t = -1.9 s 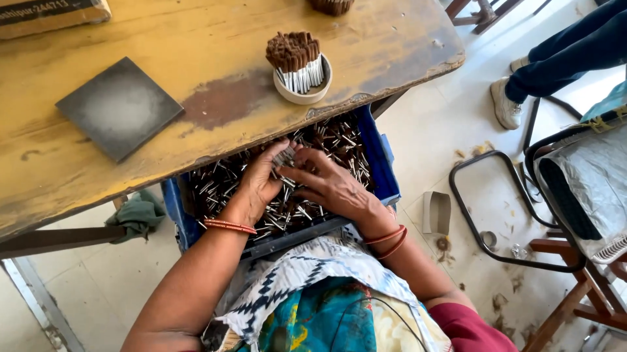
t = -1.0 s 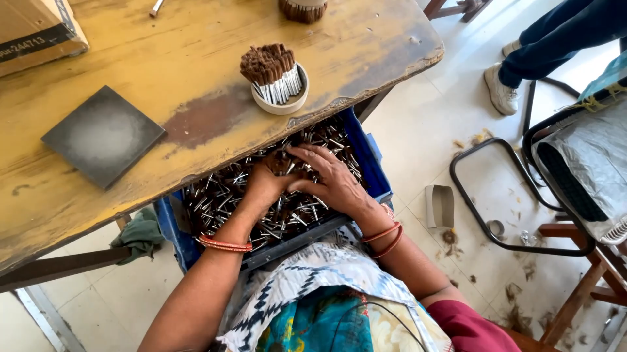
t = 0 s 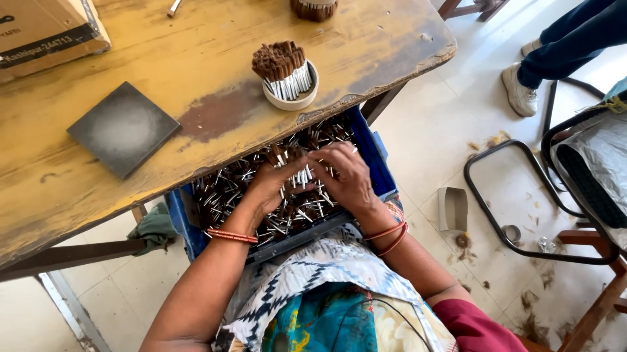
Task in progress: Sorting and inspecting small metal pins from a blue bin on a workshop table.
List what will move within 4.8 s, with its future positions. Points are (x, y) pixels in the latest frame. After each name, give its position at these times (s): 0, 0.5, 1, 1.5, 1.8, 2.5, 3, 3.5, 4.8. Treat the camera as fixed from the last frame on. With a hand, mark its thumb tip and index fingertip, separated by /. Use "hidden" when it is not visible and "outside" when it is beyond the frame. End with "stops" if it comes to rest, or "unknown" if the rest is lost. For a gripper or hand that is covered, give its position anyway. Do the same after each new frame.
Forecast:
bunch of metal pins with brown bristles: (292, 168) (296, 178) (289, 165) (289, 172) (310, 172) (316, 177) (297, 174) (290, 166) (277, 169)
left hand: (301, 159)/(303, 156) (312, 186)/(315, 170) (306, 178)/(302, 166) (302, 159)/(305, 156) (320, 184)/(311, 145) (321, 193)/(306, 131) (310, 167)/(311, 156) (307, 175)/(303, 162) (289, 158)/(292, 154)
right hand: (307, 171)/(306, 160) (295, 202)/(287, 153) (303, 184)/(295, 167) (310, 177)/(304, 165) (310, 170)/(308, 158) (310, 171)/(308, 164) (324, 161)/(322, 153) (311, 174)/(303, 160) (304, 191)/(293, 181)

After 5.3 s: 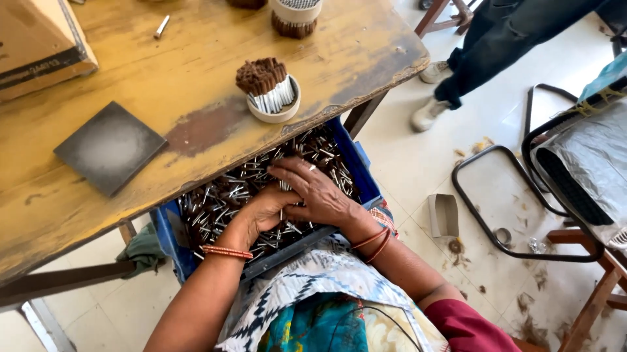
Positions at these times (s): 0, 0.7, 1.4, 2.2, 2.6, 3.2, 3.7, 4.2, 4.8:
bunch of metal pins with brown bristles: (284, 184) (290, 175) (279, 170) (291, 179) (284, 178) (283, 178) (282, 177) (270, 178) (285, 186)
left hand: (301, 193)/(305, 181) (299, 179)/(303, 168) (299, 183)/(300, 164) (302, 191)/(285, 142) (299, 188)/(278, 143) (299, 184)/(298, 171) (300, 184)/(292, 168) (287, 175)/(289, 166) (300, 193)/(304, 176)
right hand: (280, 214)/(270, 169) (293, 189)/(285, 172) (295, 188)/(286, 156) (294, 178)/(290, 169) (295, 183)/(288, 171) (304, 187)/(296, 175) (298, 179)/(293, 163) (287, 195)/(287, 175) (282, 210)/(272, 163)

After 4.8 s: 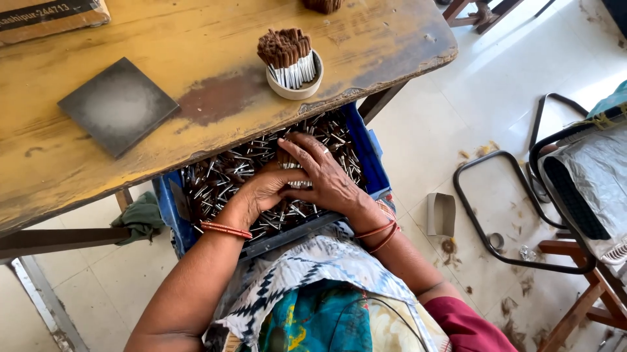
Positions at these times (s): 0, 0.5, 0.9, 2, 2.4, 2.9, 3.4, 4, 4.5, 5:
bunch of metal pins with brown bristles: (292, 168) (285, 157) (291, 155) (286, 52) (278, 61) hidden hidden hidden hidden hidden
bunch of metal pins with brown bristles: hidden hidden hidden hidden hidden hidden hidden (311, 167) (287, 162) (293, 165)
left hand: (307, 176)/(311, 160) (294, 153)/(301, 145) (309, 167)/(314, 152) (308, 108)/(257, 10) (306, 97)/outside (282, 169)/(268, 107) (298, 171)/(325, 146) (312, 187)/(308, 163) (294, 151)/(300, 155) (309, 168)/(305, 158)
right hand: (289, 192)/(282, 142) (295, 187)/(283, 173) (307, 164)/(308, 145) (287, 55)/(301, 50) (282, 78)/(280, 63) (305, 92)/(305, 22) (338, 171)/(352, 181) (319, 190)/(318, 143) (303, 172)/(300, 159) (313, 157)/(309, 146)

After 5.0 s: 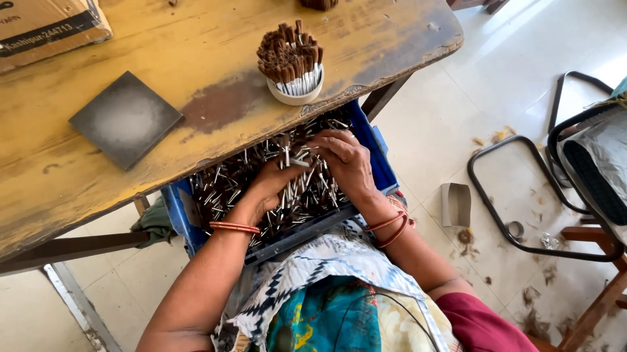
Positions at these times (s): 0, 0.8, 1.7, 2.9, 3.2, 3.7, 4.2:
bunch of metal pins with brown bristles: (292, 166) (290, 159) (284, 158) (296, 159) (303, 160) (294, 165) (301, 159)
left hand: (309, 168)/(305, 157) (306, 157)/(306, 150) (294, 149)/(294, 140) (300, 145)/(309, 146) (307, 169)/(305, 156) (304, 155)/(305, 149) (316, 171)/(305, 153)
right hand: (311, 158)/(306, 147) (312, 155)/(310, 146) (300, 171)/(296, 157) (311, 163)/(306, 153) (307, 165)/(303, 142) (317, 159)/(310, 148) (433, 112)/(412, 112)

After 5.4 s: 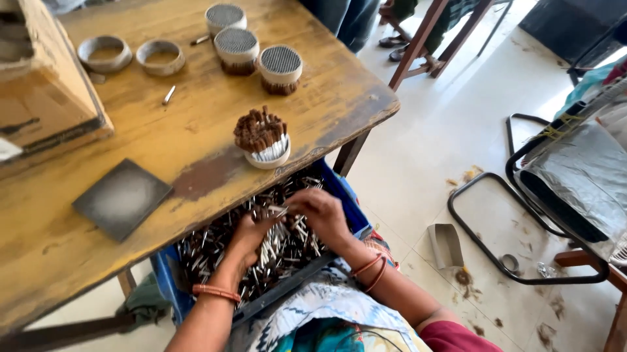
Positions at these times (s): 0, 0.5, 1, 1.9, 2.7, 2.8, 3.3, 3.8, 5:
left hand: (282, 218)/(279, 212) (277, 213)/(277, 206) (263, 200)/(270, 203) (294, 223)/(279, 206) (274, 206)/(278, 202) (275, 209)/(279, 204) (260, 199)/(266, 202) (275, 213)/(282, 212) (288, 223)/(291, 213)
right hand: (290, 214)/(285, 209) (295, 208)/(292, 193) (278, 247)/(256, 241) (465, 151)/(463, 126) (282, 224)/(275, 211) (273, 237)/(267, 214) (275, 251)/(256, 236) (268, 255)/(261, 224) (270, 246)/(259, 204)

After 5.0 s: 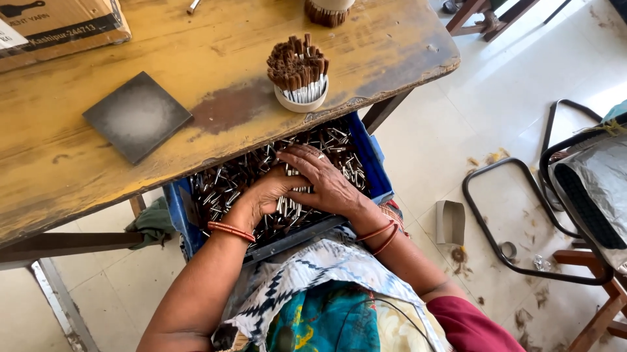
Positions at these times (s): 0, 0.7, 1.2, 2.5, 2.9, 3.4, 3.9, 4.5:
bunch of metal pins with brown bristles: (291, 179) (293, 169) (290, 171) (292, 179) (286, 168) (284, 168) (287, 167) (292, 166)
left hand: (307, 176)/(311, 167) (290, 152)/(297, 154) (304, 180)/(303, 165) (307, 184)/(311, 174) (289, 154)/(298, 156) (296, 158)/(300, 157) (307, 174)/(305, 159) (300, 179)/(301, 164)
right hand: (288, 199)/(283, 153) (299, 189)/(293, 173) (291, 201)/(285, 164) (289, 203)/(284, 159) (294, 204)/(281, 183) (298, 191)/(296, 169) (300, 190)/(308, 143) (303, 183)/(294, 172)

